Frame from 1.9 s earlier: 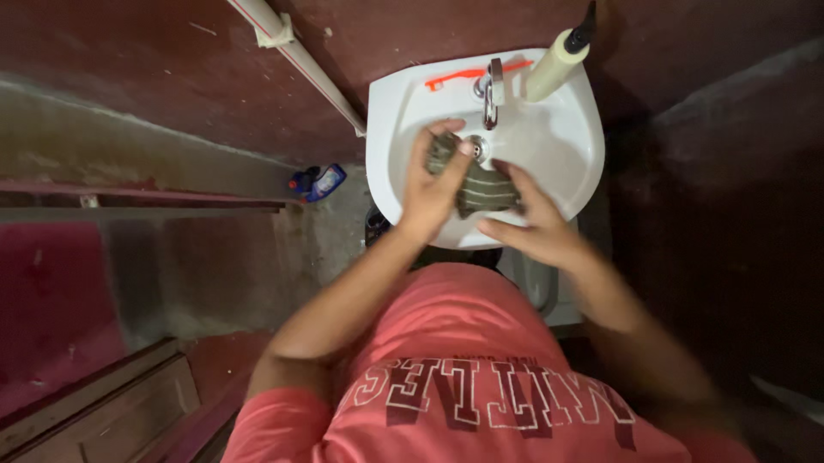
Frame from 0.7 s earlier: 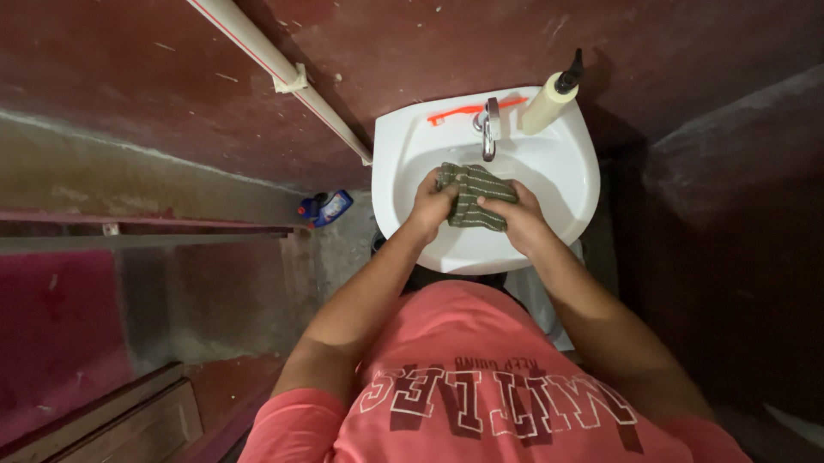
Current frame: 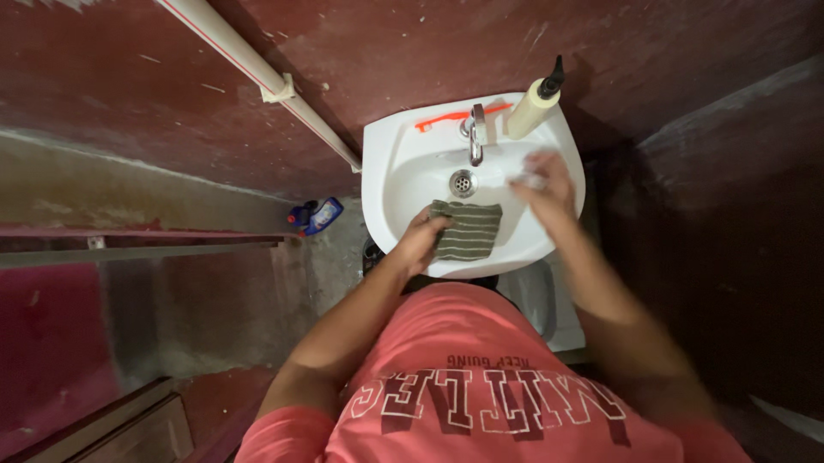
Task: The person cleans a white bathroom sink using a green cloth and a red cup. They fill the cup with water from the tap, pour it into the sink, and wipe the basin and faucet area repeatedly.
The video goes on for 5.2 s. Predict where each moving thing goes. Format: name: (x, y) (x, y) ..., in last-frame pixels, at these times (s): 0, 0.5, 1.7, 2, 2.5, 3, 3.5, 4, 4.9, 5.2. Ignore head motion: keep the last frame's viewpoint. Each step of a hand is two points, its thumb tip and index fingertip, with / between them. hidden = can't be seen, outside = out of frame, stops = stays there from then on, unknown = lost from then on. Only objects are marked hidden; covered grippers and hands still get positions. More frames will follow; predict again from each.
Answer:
green striped cloth: (467, 230) (436, 236) (447, 255) (437, 255) (428, 261) (421, 263) (452, 254) stops
cream pump bottle: (533, 107) (549, 109) (459, 198) (428, 203) (406, 211) (400, 211) (454, 199) (462, 199) (454, 192) (449, 196)
orange toothbrush: (460, 116) (460, 116) (460, 116) (460, 116) (460, 128) (510, 116) (425, 170) (430, 175) (422, 181) (419, 183)
left hand: (450, 221)/(455, 212) (416, 228)/(422, 211) (464, 223)/(461, 180) (454, 218)/(436, 185) (438, 222)/(419, 193) (429, 226)/(409, 200) (474, 217)/(472, 190) (482, 218)/(477, 190) (472, 214)/(459, 171) (464, 217)/(456, 181)
right hand: (509, 187)/(524, 160) (541, 103)/(564, 88) (463, 218)/(477, 174) (503, 174)/(501, 151) (512, 130)/(506, 121) (541, 150)/(550, 144) (486, 222)/(484, 211) (493, 213)/(489, 195) (469, 206)/(468, 168) (468, 210)/(467, 170)

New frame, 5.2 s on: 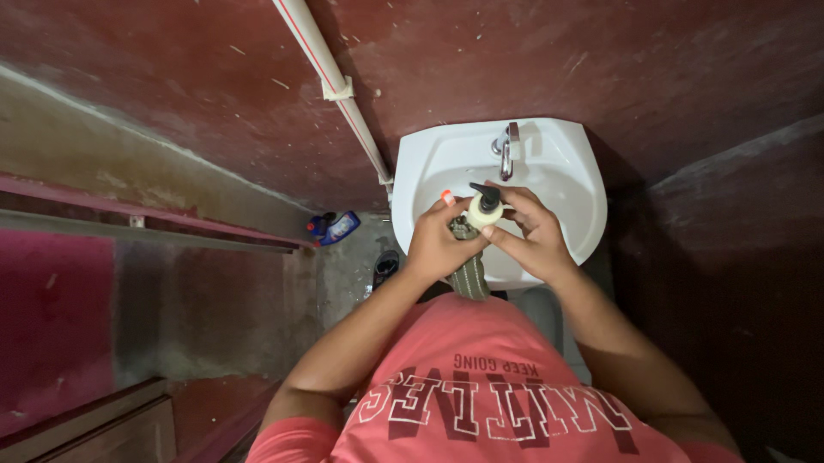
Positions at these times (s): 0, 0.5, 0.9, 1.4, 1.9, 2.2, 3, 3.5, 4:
green striped cloth: (469, 273) (481, 252) (589, 239) (591, 230) (475, 327) (445, 326) (499, 308) (508, 310) (507, 310)
cream pump bottle: (484, 210) (468, 191) (412, 213) (354, 297) (330, 283) (332, 285) (369, 233) (378, 232) (380, 240)
orange toothbrush: (448, 198) (428, 195) (375, 227) (326, 317) (316, 293) (317, 288) (361, 233) (371, 233) (371, 239)
left hand: (485, 236)/(480, 201) (488, 210)/(473, 191) (432, 222)/(416, 210) (371, 292)/(352, 294) (349, 285)/(332, 283) (346, 286)/(331, 279) (361, 233)/(362, 228) (387, 237)/(378, 230) (376, 241)/(373, 236)
right hand: (490, 230)/(492, 191) (477, 264)/(474, 236) (597, 237)/(597, 226) (595, 235)/(601, 227) (477, 334)/(478, 318) (446, 334)/(449, 321) (496, 316)/(508, 302) stops

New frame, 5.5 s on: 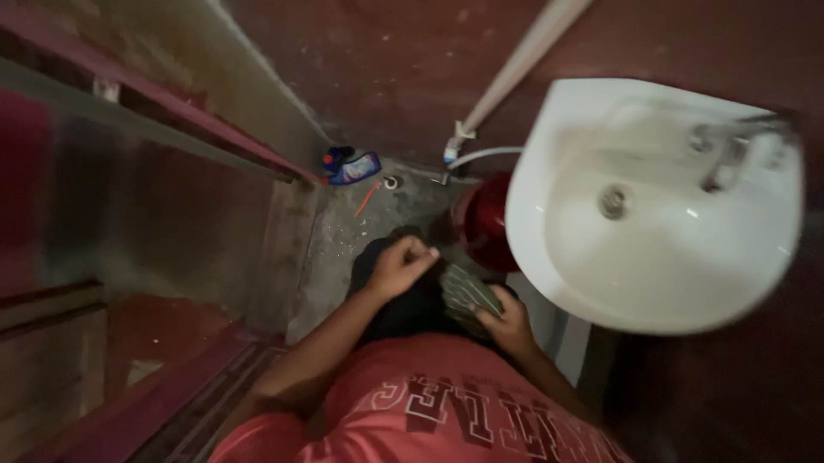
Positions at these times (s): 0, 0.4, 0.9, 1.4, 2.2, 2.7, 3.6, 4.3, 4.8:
green striped cloth: (469, 296) (538, 305) (654, 298) (599, 283) (548, 289) (568, 291) (560, 295) (570, 281) (559, 277)
chrome tap handle: (751, 131) (751, 131) (751, 131) (751, 131) (822, 150) outside stops
left hand: (436, 254)/(427, 252) (513, 287)/(509, 273) (605, 285)/(613, 239) (619, 265)/(605, 255) (548, 243)/(543, 257) (582, 252)/(570, 263) (571, 253)/(562, 266) (579, 239)/(571, 245) (564, 232)/(556, 239)
right hand: (476, 307)/(477, 292) (563, 313)/(566, 285) (675, 298)/(675, 273) (584, 320)/(594, 276) outside (766, 184)/(767, 176) (682, 205)/(674, 194) (679, 190)/(667, 196) (678, 201)/(683, 190)

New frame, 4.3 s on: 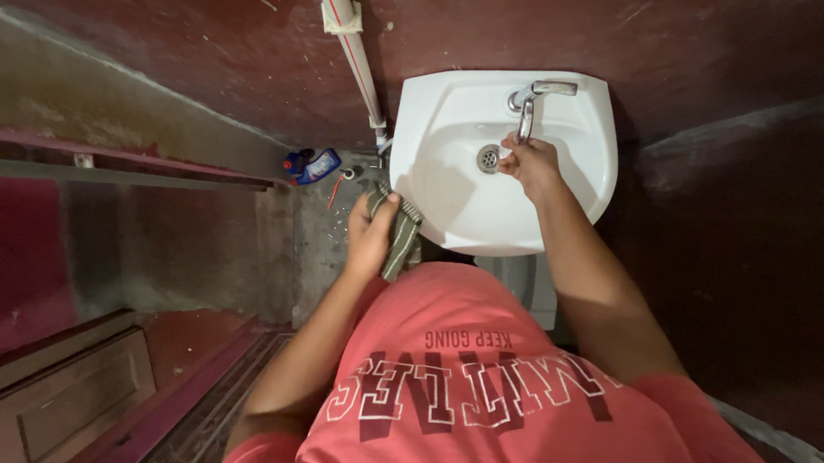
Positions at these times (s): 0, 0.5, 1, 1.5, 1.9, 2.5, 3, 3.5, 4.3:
green striped cloth: (398, 231) (392, 231) (364, 245) (357, 249) (362, 248) (364, 248) (354, 249) (400, 300) (395, 279)
chrome tap handle: (555, 87) (555, 87) (555, 87) (540, 90) (531, 94) (532, 101) (515, 67) stops
left hand: (393, 199)/(394, 205) (384, 196)/(385, 203) (351, 212)/(354, 221) (341, 219)/(345, 227) (346, 217)/(349, 224) (350, 216)/(355, 224) (346, 222)/(345, 231) (377, 282)/(381, 289) (384, 264)/(383, 265)
right hand: (509, 139)/(506, 146) (507, 148)/(508, 139) (525, 141)/(525, 147) (555, 105)/(552, 82) (525, 121)/(537, 100) (524, 120)/(536, 116) (679, 197)/(677, 204) (564, 264)/(559, 253) (462, 217)/(464, 221)

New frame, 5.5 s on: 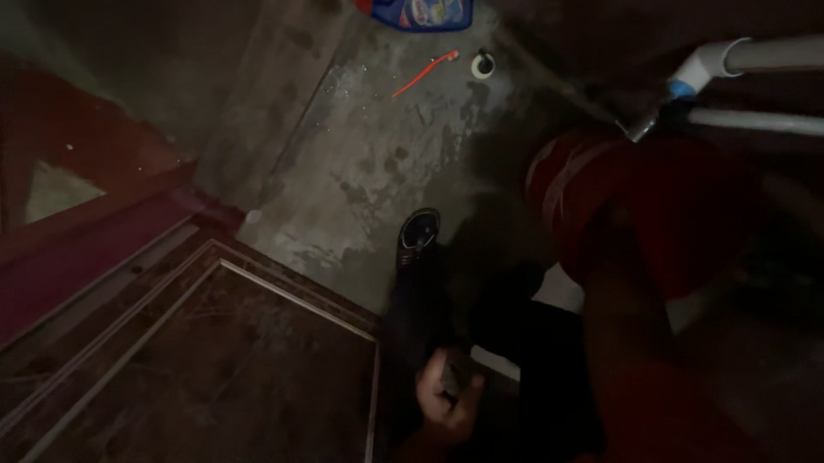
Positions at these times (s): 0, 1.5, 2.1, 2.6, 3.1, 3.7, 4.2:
right hand: (603, 175)/(596, 180) outside unknown

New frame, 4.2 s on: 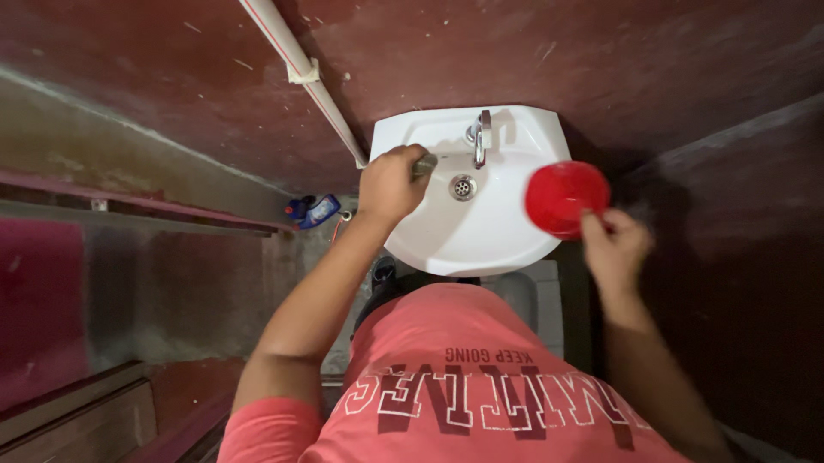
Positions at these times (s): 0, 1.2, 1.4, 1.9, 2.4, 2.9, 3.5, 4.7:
green striped cloth: (424, 166) (445, 122) (445, 118) (448, 118) (478, 115) (408, 199) (408, 239) (399, 242)
red plastic cup: (566, 199) (490, 182) (492, 181) (491, 179) (484, 180) stops
chrome tap handle: (485, 127) (500, 111) (509, 106) (512, 103) (503, 106) stops
left hand: (427, 170)/(425, 159) (515, 122)/(502, 111) (518, 118)/(508, 103) (509, 107)/(508, 105) (469, 121)/(476, 111) (417, 189)/(395, 171) (419, 222)/(421, 211) (415, 214)/(422, 207)
right hand: (588, 212)/(588, 220) (510, 182)/(508, 195) (510, 184)/(508, 197) (509, 184)/(506, 194) (507, 186)/(504, 195) stops

